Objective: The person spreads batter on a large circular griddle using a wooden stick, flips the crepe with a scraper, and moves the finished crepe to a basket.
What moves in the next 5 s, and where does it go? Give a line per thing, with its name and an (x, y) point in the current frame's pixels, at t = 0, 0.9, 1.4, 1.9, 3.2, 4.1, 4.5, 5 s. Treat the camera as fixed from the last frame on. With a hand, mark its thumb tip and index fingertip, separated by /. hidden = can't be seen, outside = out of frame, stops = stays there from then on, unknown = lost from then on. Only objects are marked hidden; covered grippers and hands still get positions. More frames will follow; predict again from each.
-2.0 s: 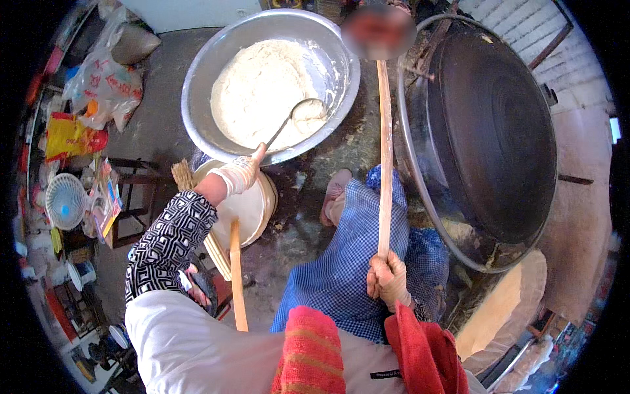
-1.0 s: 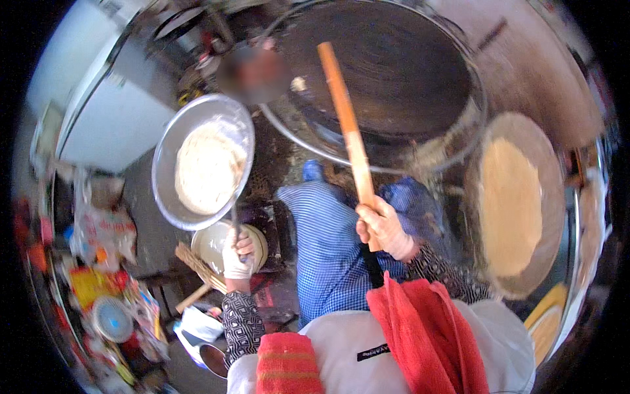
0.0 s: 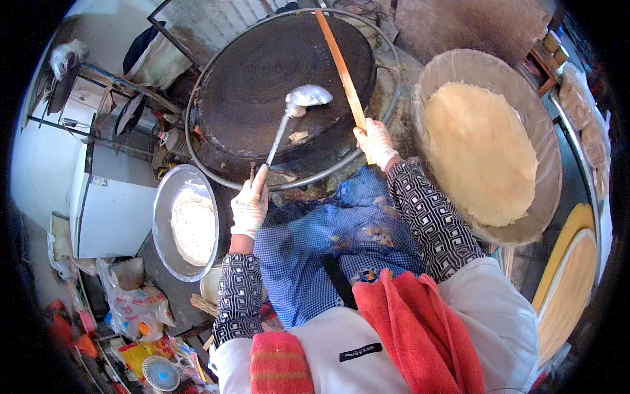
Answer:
long wooden spreading stick: (345, 81) (322, 103) (307, 124) (317, 91) (332, 109) (336, 68) (327, 68) (339, 71)
metal ladle with blue handle: (282, 128) (191, 214) (202, 248) (208, 263) stops
large round griddle with metal ring rail: (285, 87) (285, 87) (285, 87) (284, 90) (309, 96) (280, 81) (273, 86) (276, 85)
left hand: (261, 193)/(263, 168) (220, 241)/(203, 234) (226, 246)/(213, 237) (325, 183)/(313, 165) (285, 188)/(273, 174) (312, 174)/(298, 160) (301, 176)/(289, 161) (281, 183)/(275, 176)
right hand: (353, 130)/(361, 130) (375, 159)/(380, 163) (373, 146)/(383, 143) (367, 123)/(378, 120) (377, 126)/(388, 123) (389, 97)/(396, 95) (381, 93)/(390, 90) (382, 101)/(389, 99)

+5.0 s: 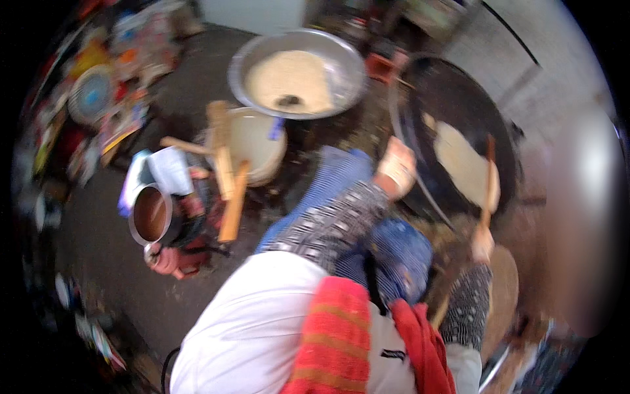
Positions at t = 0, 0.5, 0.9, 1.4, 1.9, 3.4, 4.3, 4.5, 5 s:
long wooden spreading stick: (489, 187) (464, 178) (489, 188) (464, 175) (484, 177) (487, 183) (488, 183) (488, 185) (475, 172)
left hand: (408, 173)/(408, 164) (408, 189)/(415, 174) (405, 175)/(411, 160) (410, 183)/(411, 167) (402, 174)/(406, 160) (401, 179)/(407, 160) (407, 184)/(414, 170) (405, 172)/(409, 159) (405, 183)/(410, 159)
right hand: (479, 227)/(479, 231) (469, 235)/(470, 241) (480, 232)/(481, 237) (470, 232)/(471, 236) (475, 228)/(477, 232) (477, 230)/(479, 235) (478, 228)/(481, 234) (479, 229)/(482, 234) (471, 229)/(473, 236)

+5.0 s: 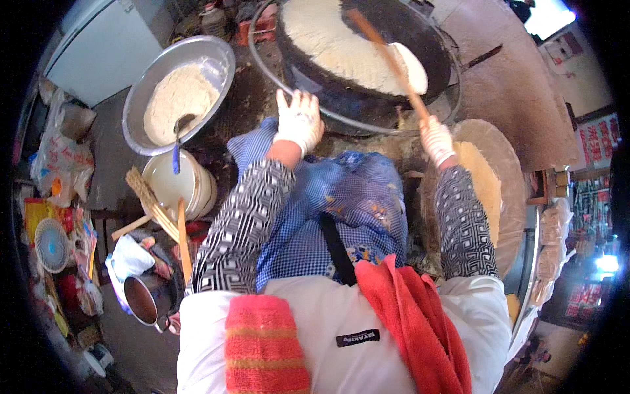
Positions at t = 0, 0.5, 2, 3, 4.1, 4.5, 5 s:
long wooden spreading stick: (395, 67) (418, 72) (421, 72) (412, 70) (421, 78) (399, 65) (424, 77)
large round griddle with metal ring rail: (364, 44) (371, 41) (371, 37) (366, 41) (396, 44) (379, 41) (382, 38)
left hand: (323, 122)/(314, 97) (320, 123)/(314, 100) (324, 127)/(320, 103) (344, 132)/(342, 113) (333, 136)/(328, 108) (320, 133)/(318, 105) (303, 116)/(296, 91)
right hand: (425, 124)/(432, 129) (431, 121)/(437, 124) (438, 122)/(444, 124) (432, 123)/(439, 128) (426, 122)/(428, 125) (424, 121)/(427, 124) (436, 125)/(439, 130)

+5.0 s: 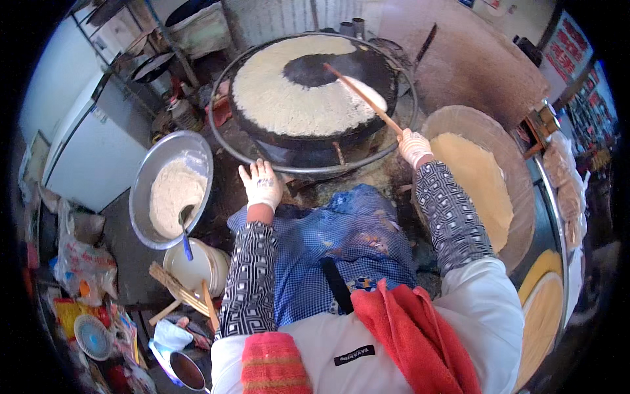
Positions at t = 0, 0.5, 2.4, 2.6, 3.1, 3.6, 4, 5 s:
long wooden spreading stick: (366, 99) (347, 115) (375, 98) (356, 104) (361, 98) (358, 104) (360, 102) (361, 152)
large round griddle with metal ring rail: (315, 84) (305, 88) (304, 92) (303, 92) (307, 85) (306, 87) (304, 89) (305, 93)
left hand: (277, 181)/(263, 162) (303, 188)/(289, 166) (291, 180)/(278, 164) (282, 180)/(268, 165) (331, 191)/(316, 169) (297, 185)/(284, 167) (271, 178)/(257, 163) (286, 177)/(279, 162)
right hand: (396, 137)/(401, 140) (395, 146)/(402, 146) (405, 136)/(413, 137) (398, 139)/(406, 138) (394, 136)/(401, 137) (394, 143)/(401, 143) (391, 138)/(399, 140) (416, 203)/(424, 199)

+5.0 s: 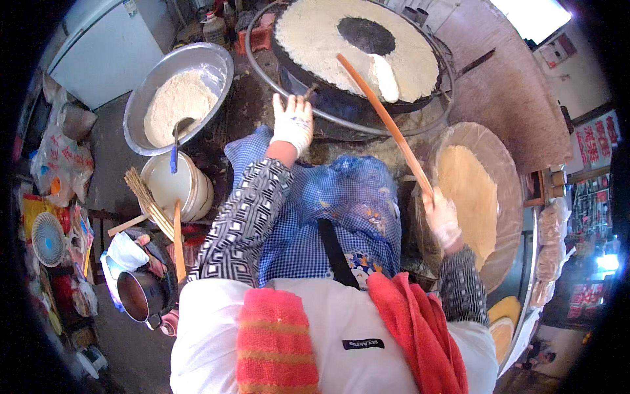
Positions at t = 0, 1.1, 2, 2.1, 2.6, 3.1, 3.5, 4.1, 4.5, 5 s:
long wooden spreading stick: (390, 125) (392, 79) (382, 73) (394, 70) (394, 71) (403, 70) (395, 63) (391, 64) (394, 71) (397, 67)
large round griddle with metal ring rail: (359, 47) (357, 47) (354, 48) (351, 48) (365, 62) (362, 63) (356, 57) (354, 44) (352, 42) (355, 38)
left hand: (307, 119)/(305, 102) (300, 122)/(295, 101) (302, 112)/(296, 96) (325, 132)/(320, 112) (307, 125)/(303, 103) (281, 104)/(278, 84) (327, 125)/(322, 110) (307, 120)/(301, 104) (274, 96)/(271, 83) (333, 137)/(324, 115)
right hand: (424, 195)/(432, 195) (422, 128)/(429, 133) (422, 122)/(429, 123) (424, 120)/(431, 123) (419, 113)/(427, 116) (429, 117)/(437, 121) (422, 114)/(430, 118) stops

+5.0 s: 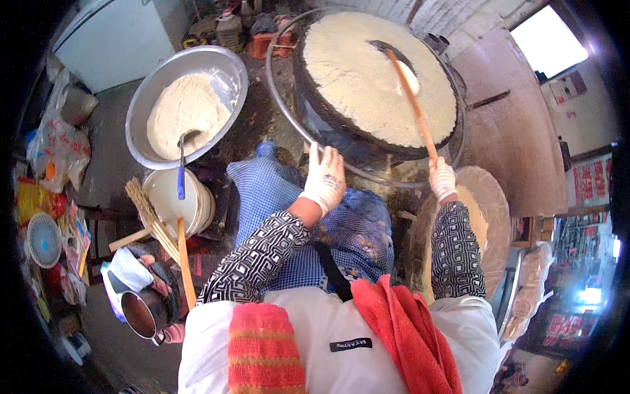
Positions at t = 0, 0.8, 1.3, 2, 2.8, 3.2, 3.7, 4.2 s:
long wooden spreading stick: (415, 106) (421, 120) (407, 127) (419, 115) (407, 120) (380, 103) (372, 123) (368, 129)
large round griddle with metal ring rail: (382, 77) (396, 85) (400, 90) (383, 88) (397, 82) (391, 81) stops
left hand: (343, 180)/(337, 155) (286, 124)/(284, 101) (333, 179)/(329, 166) (266, 119)/(266, 117) (329, 177)/(326, 167) (308, 207)/(308, 185) (187, 179)/(180, 168) (178, 184)/(167, 175)
right hand: (431, 162)/(437, 166) (434, 171)/(435, 175) (427, 175)/(430, 178) (433, 160)/(433, 169) (397, 156)/(398, 149) (372, 135)/(373, 127) (362, 159)/(364, 151) (353, 166)/(354, 156)

